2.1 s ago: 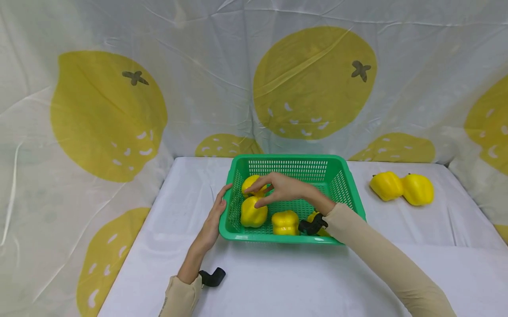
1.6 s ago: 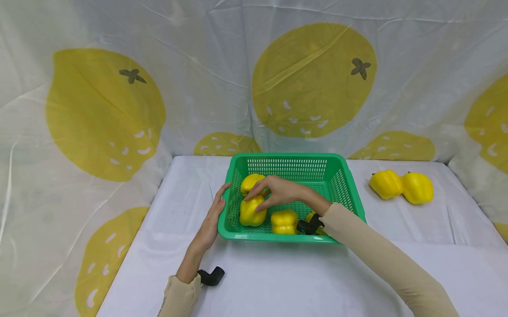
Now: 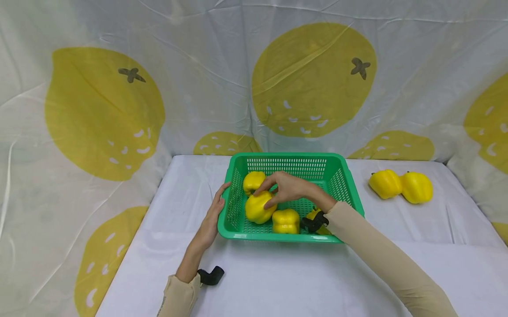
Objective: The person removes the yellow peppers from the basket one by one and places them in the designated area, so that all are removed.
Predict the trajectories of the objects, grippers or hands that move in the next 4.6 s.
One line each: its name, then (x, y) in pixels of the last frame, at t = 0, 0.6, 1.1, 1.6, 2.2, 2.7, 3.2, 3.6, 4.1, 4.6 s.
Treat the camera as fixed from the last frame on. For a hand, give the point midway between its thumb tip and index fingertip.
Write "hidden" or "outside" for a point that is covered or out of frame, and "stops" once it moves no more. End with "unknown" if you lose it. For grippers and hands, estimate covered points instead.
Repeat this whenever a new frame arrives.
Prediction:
yellow bell pepper: (260, 208) (259, 209) (260, 209) (259, 200) (275, 179) (311, 163) (353, 160) (400, 159) (437, 168) (457, 177)
right hand: (254, 204) (253, 207) (252, 207) (252, 197) (271, 174) (309, 158) (353, 154) (403, 155) (444, 163) (467, 174)

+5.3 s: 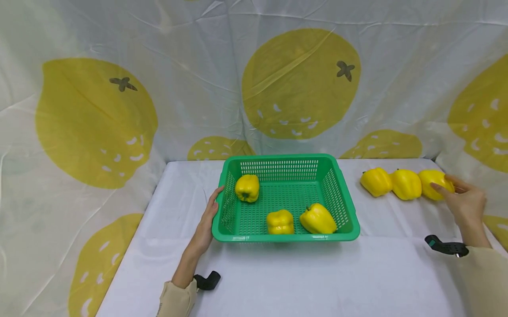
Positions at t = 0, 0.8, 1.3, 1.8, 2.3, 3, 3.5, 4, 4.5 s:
right hand: (443, 180) (441, 184) (440, 183) (446, 174) (407, 163) (348, 176) (323, 192) (312, 205) (312, 212)

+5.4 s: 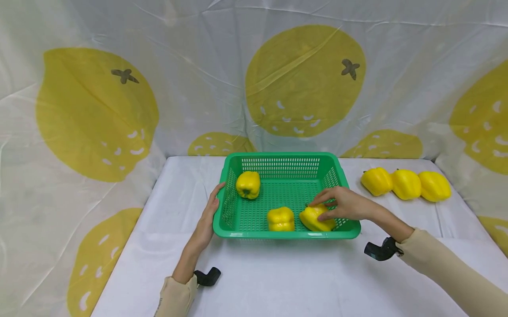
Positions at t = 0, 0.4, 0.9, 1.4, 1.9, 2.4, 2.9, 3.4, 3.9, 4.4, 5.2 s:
yellow bell pepper: (317, 217) (316, 217) (314, 217) (314, 215) (314, 215) (314, 204) (346, 188) (378, 189) (393, 196) (396, 208) (394, 211)
right hand: (309, 214) (305, 211) (303, 212) (302, 213) (301, 214) (307, 200) (343, 182) (378, 183) (389, 190) (391, 199) (390, 201)

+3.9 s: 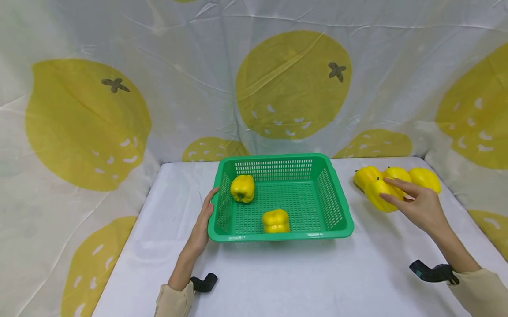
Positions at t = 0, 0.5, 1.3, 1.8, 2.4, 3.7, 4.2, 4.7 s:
yellow bell pepper: (383, 194) (387, 205) stops
right hand: (380, 188) (383, 196) (382, 199) (381, 198) (380, 199) (380, 187) (354, 165) (320, 157)

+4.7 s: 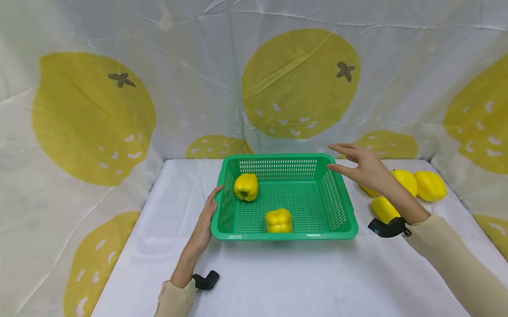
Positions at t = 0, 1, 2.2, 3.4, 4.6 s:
right hand: (325, 157) (266, 166) (245, 183) (243, 188) (243, 190)

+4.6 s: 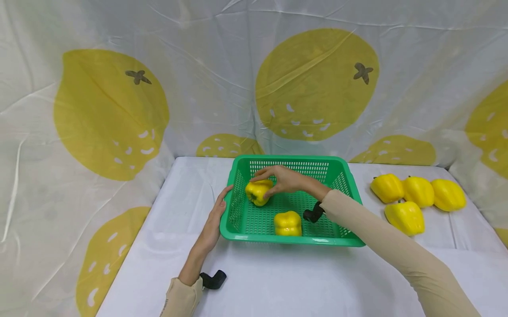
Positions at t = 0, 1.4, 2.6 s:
yellow bell pepper: (259, 191) (264, 192) (293, 172)
right hand: (252, 190) (257, 192) (287, 172)

